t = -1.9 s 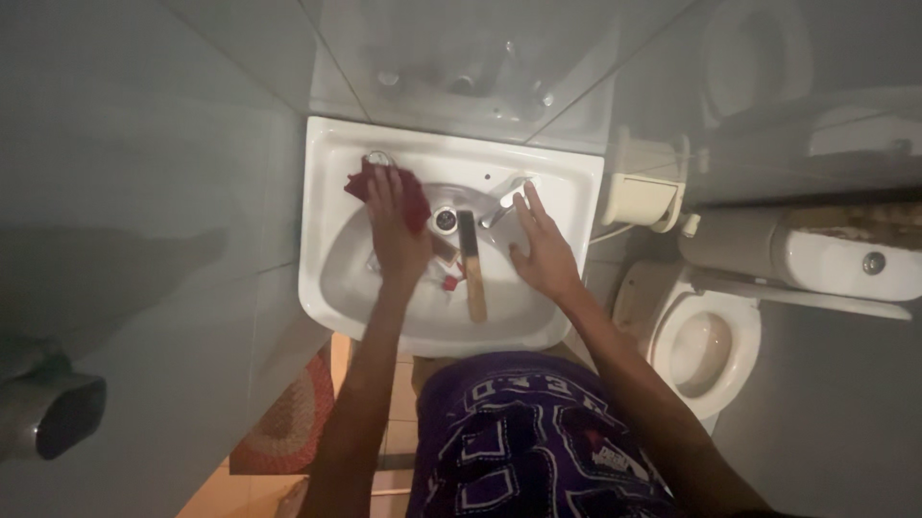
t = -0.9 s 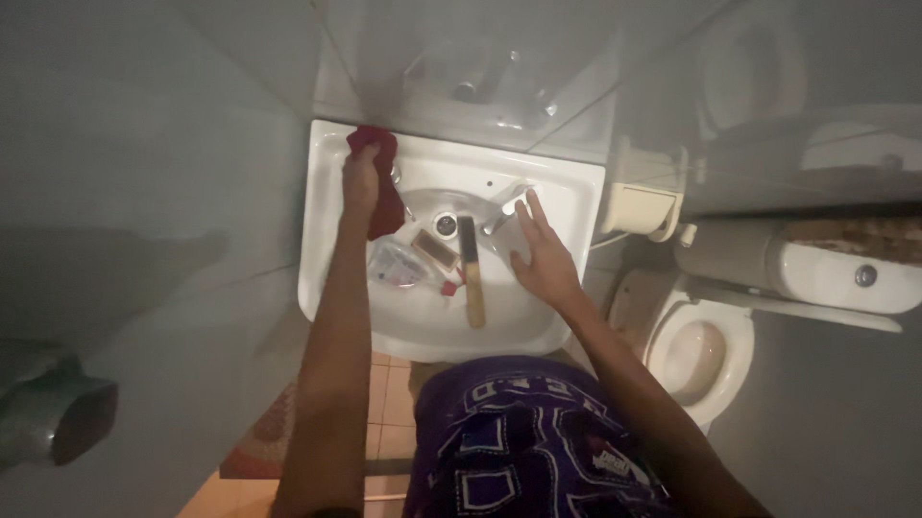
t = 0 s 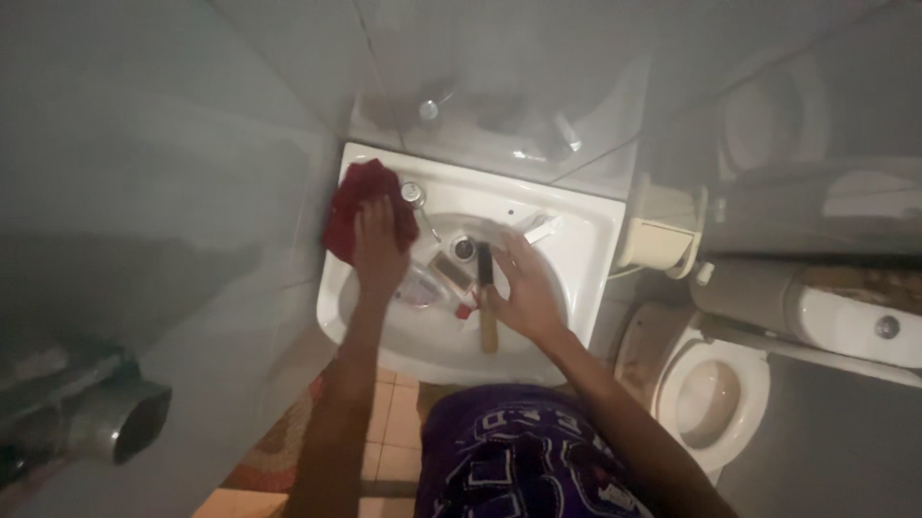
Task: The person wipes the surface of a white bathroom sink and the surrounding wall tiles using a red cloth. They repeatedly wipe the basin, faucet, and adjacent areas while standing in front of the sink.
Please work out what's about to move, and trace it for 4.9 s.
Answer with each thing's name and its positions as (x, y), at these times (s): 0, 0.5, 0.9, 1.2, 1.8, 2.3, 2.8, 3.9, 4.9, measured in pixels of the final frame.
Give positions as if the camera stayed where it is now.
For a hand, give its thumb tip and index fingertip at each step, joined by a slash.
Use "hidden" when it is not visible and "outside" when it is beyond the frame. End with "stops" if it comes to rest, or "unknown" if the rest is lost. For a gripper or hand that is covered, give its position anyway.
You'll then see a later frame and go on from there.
red cloth: (369, 206) (358, 176) (347, 216) (345, 201) (356, 281) (375, 326) (389, 330) (432, 342) (438, 330)
left hand: (405, 238)/(386, 201) (395, 178)/(361, 147) (387, 241)/(372, 200) (384, 219)/(367, 177) (377, 308)/(375, 265) (406, 358)/(401, 321) (430, 363)/(420, 331) (491, 383)/(479, 341) (395, 345)/(379, 318)
right hand: (484, 289)/(492, 245) (458, 289)/(449, 243) (447, 291)/(434, 251) (452, 309)/(436, 258) (461, 350)/(460, 310) (475, 371)/(476, 334) (502, 377)/(507, 345) (474, 355)/(466, 332) (401, 343)/(411, 307)

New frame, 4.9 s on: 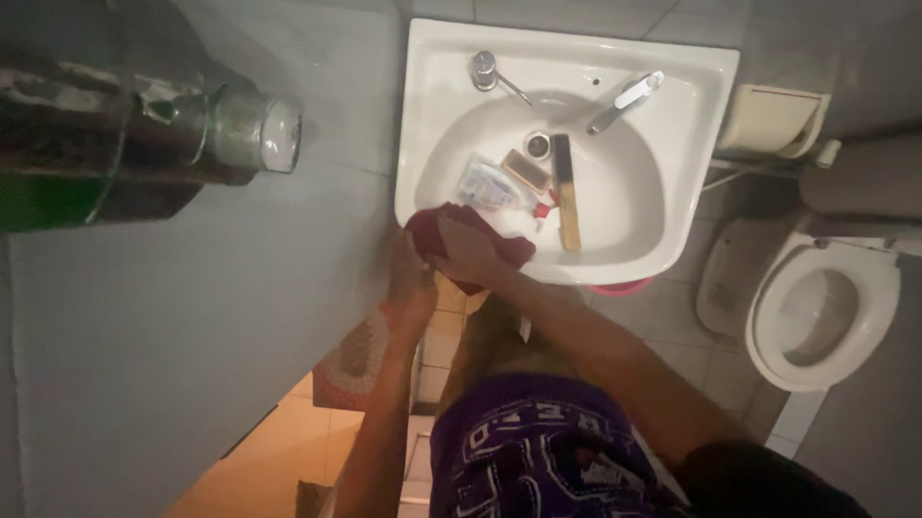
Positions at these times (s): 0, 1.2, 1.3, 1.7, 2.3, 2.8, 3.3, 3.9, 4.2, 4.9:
red cloth: (467, 243) (623, 250) (630, 240) (597, 260) (648, 180) (601, 255) (578, 261) (612, 253) (613, 247) (617, 148)
long wooden-handled brush: (566, 193) (566, 193) (566, 193) (552, 185) (564, 185) (558, 184) (546, 188) (555, 170) (527, 163) (551, 167)
left hand: (424, 262)/(405, 235) (479, 277)/(475, 240) (480, 282)/(475, 242) (483, 279)/(474, 241) (479, 280)/(476, 244) (487, 277)/(478, 243) (486, 279)/(478, 242) (570, 234)/(584, 221) (547, 222)/(545, 223) (520, 287)/(506, 254)
right hand: (428, 259)/(436, 221) (599, 285)/(600, 248) (613, 272)/(618, 240) (559, 284)/(567, 254) (614, 215)/(622, 178) (569, 262)/(570, 259) (544, 286)/(552, 258) (595, 298)/(599, 257) (599, 295)/(600, 248) (592, 184)/(585, 142)

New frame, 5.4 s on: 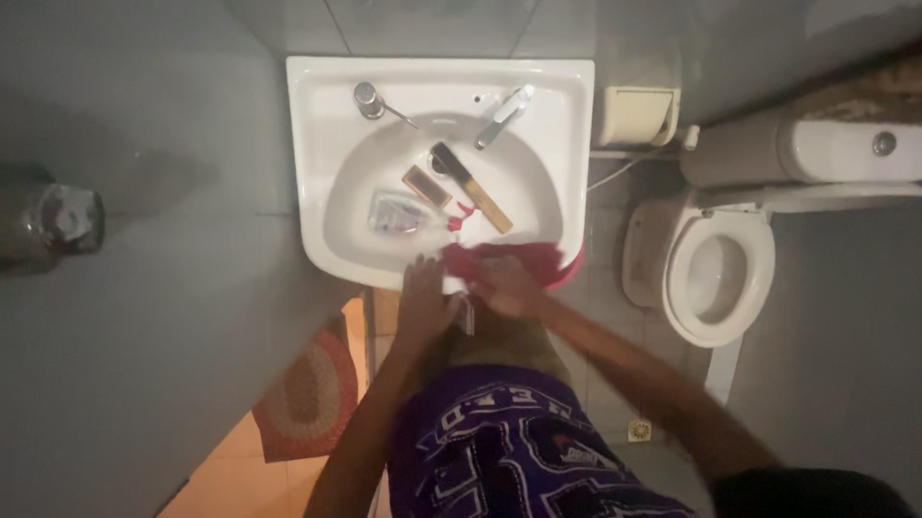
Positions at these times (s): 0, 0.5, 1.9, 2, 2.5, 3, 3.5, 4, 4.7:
red cloth: (503, 262) (543, 250) (564, 117) (560, 95) (561, 77) (566, 76) (559, 96) (552, 120) (542, 80)
left hand: (462, 293)/(442, 258) (425, 293)/(395, 255) (505, 274)/(479, 235) (510, 262)/(480, 223) (512, 173)/(485, 112) (501, 174)/(480, 111) (502, 176)/(483, 113) (495, 175)/(483, 116) (491, 177)/(483, 121)
right hand: (472, 287)/(461, 267) (515, 284)/(518, 250) (550, 146)/(569, 98) (547, 128)/(562, 79) (547, 106)/(554, 48) (546, 108)/(551, 50) (532, 126)/(546, 73) (544, 162)/(555, 106) (517, 104)/(530, 75)

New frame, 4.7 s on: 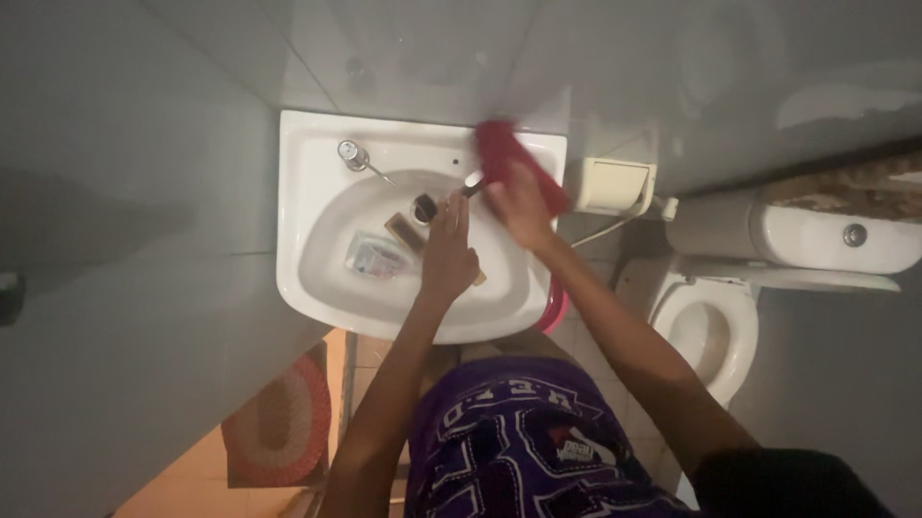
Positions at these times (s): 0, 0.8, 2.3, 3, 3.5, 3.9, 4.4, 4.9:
red cloth: (516, 168) (468, 213) (443, 245) (458, 221) (456, 219) (455, 220) (453, 225) (412, 286)
left hand: (466, 252)/(460, 202) (426, 234)/(432, 226) (431, 213)/(433, 213) (451, 192)/(444, 193) (446, 193)/(441, 191) (448, 193)/(446, 192) (445, 192)/(445, 194) (377, 259)/(375, 261)
right hand: (493, 188)/(506, 163) (447, 260)/(442, 221) (470, 228)/(460, 216) (490, 204)/(489, 212) (484, 198)/(488, 208) (484, 206)/(486, 213) (479, 216)/(480, 222) (417, 276)/(412, 264)

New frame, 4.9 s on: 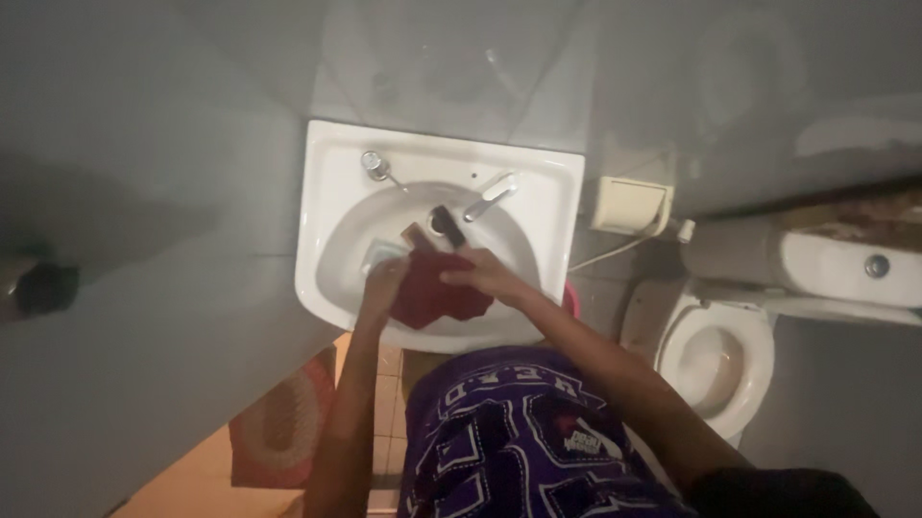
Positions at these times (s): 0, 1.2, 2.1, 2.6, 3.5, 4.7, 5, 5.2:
red cloth: (436, 288) (347, 151) (354, 141) (397, 122) (390, 128) (444, 157) (465, 158) (459, 153)
long wooden-handled brush: (460, 243) (478, 232) (497, 210) stops
left hand: (404, 260)/(401, 262) (370, 179)/(347, 133) (374, 174)/(360, 137) (414, 149)/(401, 128) (410, 149)/(403, 128) (461, 184)/(458, 144) (474, 184)/(480, 141) (467, 189)/(468, 143)
right hand: (444, 277)/(439, 266) (499, 283)/(498, 269) (405, 182)/(395, 126) (406, 183)/(405, 151) (424, 195)/(411, 158) (484, 234)/(485, 196) (478, 234)/(485, 198) (489, 222)/(490, 193)

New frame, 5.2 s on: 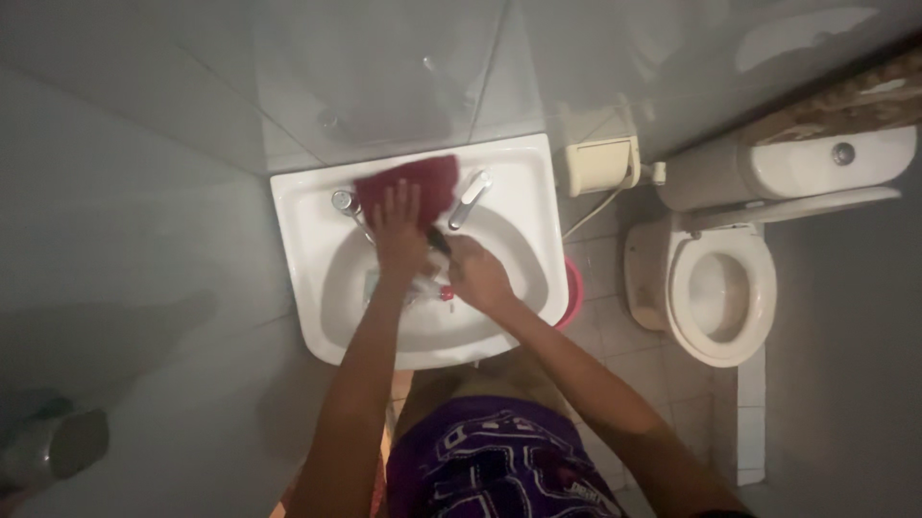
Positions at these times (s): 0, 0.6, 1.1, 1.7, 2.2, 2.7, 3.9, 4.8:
red cloth: (406, 197) (409, 186) (402, 183) (415, 191) (431, 248) (423, 184) (419, 215) (284, 258)
left hand: (426, 230)/(412, 186) (430, 217)/(413, 175) (379, 197)/(403, 159) (428, 214)/(428, 168) (433, 301)/(422, 253) (387, 283)/(349, 255) (392, 265)/(383, 249) (316, 262)/(273, 254)
right hand: (454, 266)/(446, 236) (453, 270)/(445, 246) (455, 267)/(450, 242) (458, 278)/(452, 263) (458, 236)/(430, 242) (430, 232)/(437, 165) (391, 232)/(377, 202) (400, 343)/(384, 294)

